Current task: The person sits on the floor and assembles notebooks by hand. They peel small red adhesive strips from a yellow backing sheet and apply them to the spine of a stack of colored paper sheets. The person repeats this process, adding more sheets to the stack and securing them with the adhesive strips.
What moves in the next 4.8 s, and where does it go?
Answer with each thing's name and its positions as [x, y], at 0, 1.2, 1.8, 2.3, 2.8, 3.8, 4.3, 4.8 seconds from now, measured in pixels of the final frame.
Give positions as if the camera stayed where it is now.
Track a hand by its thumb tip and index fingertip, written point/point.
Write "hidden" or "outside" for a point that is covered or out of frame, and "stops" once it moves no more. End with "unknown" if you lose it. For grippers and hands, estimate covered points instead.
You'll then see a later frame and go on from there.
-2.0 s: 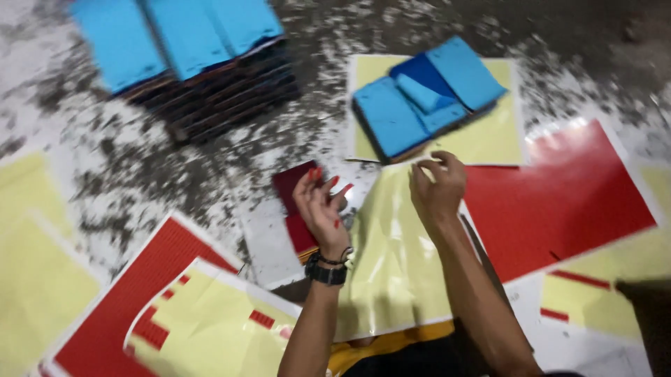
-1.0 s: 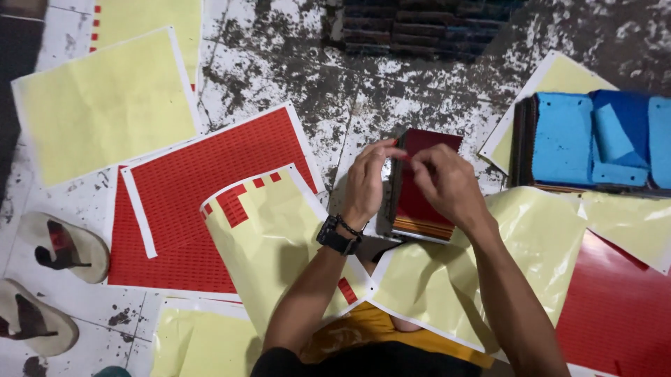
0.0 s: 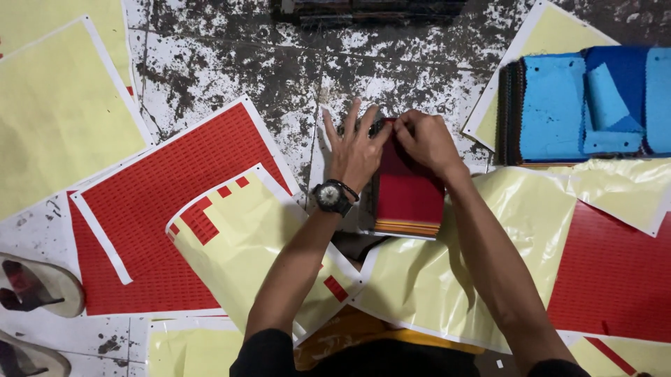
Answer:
left hand: [376, 137]/[387, 127] [372, 145]/[390, 113] [372, 132]/[386, 127] [360, 136]/[371, 127] [374, 141]/[386, 120] [359, 138]/[375, 125] [376, 136]/[389, 130] [362, 128]/[367, 100]
right hand: [397, 132]/[397, 131] [400, 140]/[397, 137] [396, 133]/[397, 133] [406, 122]/[411, 131] [402, 142]/[401, 137] [401, 134]/[397, 134] [403, 133]/[405, 115] [401, 161]/[399, 147]

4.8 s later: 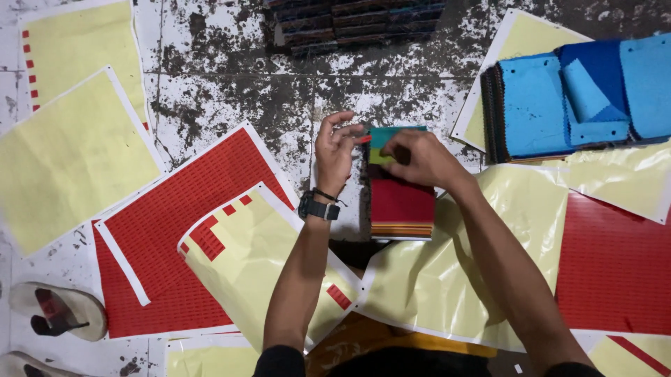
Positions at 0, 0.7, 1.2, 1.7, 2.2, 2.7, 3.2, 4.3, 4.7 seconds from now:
small red sticker: [365, 139] [379, 138] hidden hidden hidden hidden hidden hidden hidden
left hand: [350, 140]/[352, 114] [356, 147]/[368, 139] [367, 148]/[380, 142] [360, 125]/[371, 114] [382, 121]/[389, 114] [360, 143]/[361, 125] [374, 141]/[368, 127] [367, 117]/[383, 119] [357, 126]/[358, 118]
right hand: [389, 167]/[387, 155] [389, 145]/[387, 144] [392, 139]/[392, 130] [384, 163]/[379, 156] [377, 160]/[373, 159] [390, 140]/[387, 144] [381, 145]/[381, 141] [380, 169]/[377, 166] [392, 150]/[390, 149]

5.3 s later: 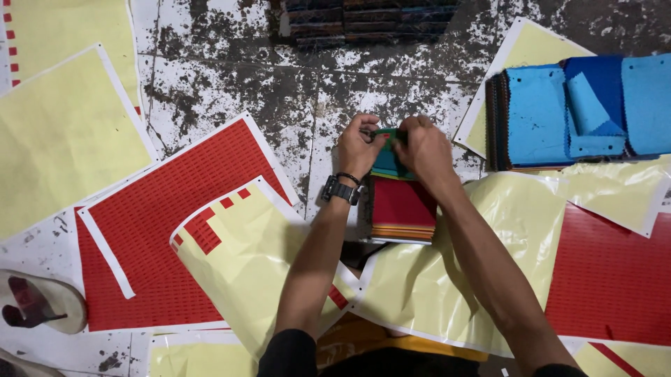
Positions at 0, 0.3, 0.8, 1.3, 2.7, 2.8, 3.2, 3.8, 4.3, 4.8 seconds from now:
yellow backing sheet with red stickers: [263, 261] [263, 261] [263, 261] [263, 261] [263, 261] [263, 261] [276, 272] [272, 286] [276, 288] [276, 290]
left hand: [381, 137]/[378, 123] [380, 138]/[375, 123] [384, 146]/[393, 141] [378, 156]/[385, 147] [283, 213]/[292, 201] [204, 261]/[210, 246] [210, 302]/[182, 281] [234, 299]/[214, 286] [242, 289]/[216, 277] [236, 277]/[237, 271]
right hand: [397, 147]/[401, 134] [406, 135]/[407, 135] [403, 170]/[402, 157] [405, 168]/[404, 159] [394, 190]/[399, 181] [348, 233]/[341, 220] [225, 280]/[227, 256] [219, 279]/[227, 266] [228, 269]/[235, 260] [252, 284]/[237, 273]

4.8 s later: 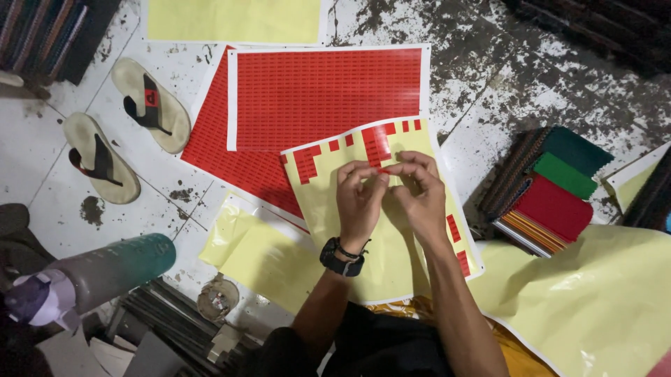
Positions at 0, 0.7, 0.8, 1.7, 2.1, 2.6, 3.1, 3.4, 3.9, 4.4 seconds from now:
left hand: [386, 174]/[383, 170] [377, 170]/[362, 147] [383, 168]/[368, 145] [364, 155]/[333, 130] [358, 159]/[334, 137] [371, 161]/[338, 129] [359, 157]/[331, 133] [370, 159]/[345, 132] [372, 165]/[348, 140] [379, 165]/[357, 137]
right hand: [396, 188]/[390, 171] [383, 171]/[387, 162] [393, 182]/[387, 167] [376, 153]/[390, 143] [372, 149]/[377, 147] [380, 173]/[377, 158] [363, 153]/[367, 149] [371, 156]/[371, 158] [379, 156]/[376, 160] [381, 156]/[378, 159]

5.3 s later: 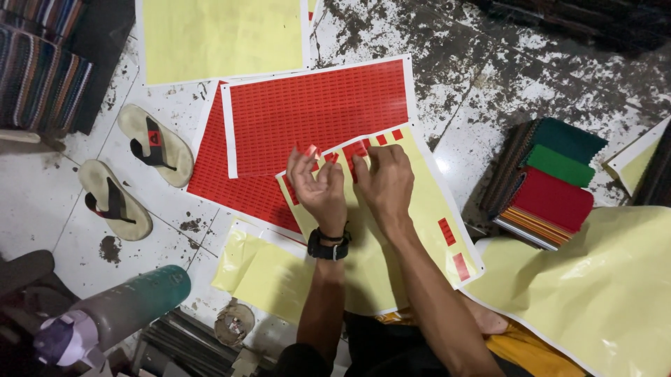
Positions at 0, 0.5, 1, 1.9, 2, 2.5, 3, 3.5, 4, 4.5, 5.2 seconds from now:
stack of colored fabric swatches: [546, 183] [546, 183] [546, 183] [546, 183] [546, 183] [546, 183] [546, 183] [549, 184] [547, 185] [555, 182] [567, 181]
small red sticker: hidden hidden [330, 160] [412, 138] [457, 155] [588, 200] [592, 127] [554, 127] [554, 129] hidden hidden
small red sticker: hidden hidden hidden hidden hidden hidden hidden hidden hidden [558, 114] [568, 133]
small red sticker: hidden hidden [325, 195] [390, 191] [431, 207] [550, 234] hidden hidden hidden hidden hidden
small red sticker: hidden hidden hidden [390, 205] [427, 220] [540, 246] hidden hidden hidden [525, 156] [535, 166]
left hand: [339, 165]/[312, 154] [308, 158]/[297, 148] [299, 166]/[283, 156] [378, 148]/[380, 138] [431, 158]/[454, 155] [577, 189]/[582, 200] [536, 143]/[547, 130] [531, 129]/[543, 127] [540, 133]/[553, 129] [535, 131]/[569, 101] [553, 136]/[586, 117]
right hand: [355, 159]/[369, 154] [337, 187]/[346, 185] [355, 152]/[368, 148] [412, 192]/[430, 170] [465, 191]/[476, 175] [592, 213]/[589, 205] [604, 131]/[597, 132] [562, 134]/[558, 133] [562, 144]/[576, 123] [562, 153]/[572, 148] [575, 143]/[572, 139]

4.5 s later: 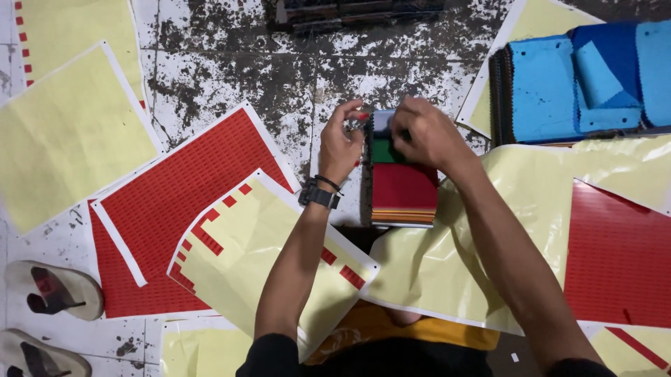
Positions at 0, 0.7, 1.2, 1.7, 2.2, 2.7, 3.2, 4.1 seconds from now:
small red sticker: [362, 116] [380, 128] [382, 120] hidden hidden hidden hidden hidden
small red sticker: hidden hidden hidden hidden [367, 130] [385, 121] hidden hidden
small red sticker: hidden hidden hidden hidden [355, 152] hidden hidden [383, 132]
left hand: [354, 137]/[362, 102] [368, 137]/[381, 112] [359, 135]/[370, 123] [367, 128]/[379, 123] [353, 133]/[362, 110] [359, 130]/[372, 107] [363, 128]/[377, 121] [365, 123]/[373, 99]
right hand: [395, 141]/[399, 134] [392, 133]/[389, 129] [391, 122]/[390, 123] [399, 124]/[397, 111] [395, 153]/[394, 143] [396, 126]/[392, 128] [387, 126]/[388, 123] [394, 141]/[392, 137]

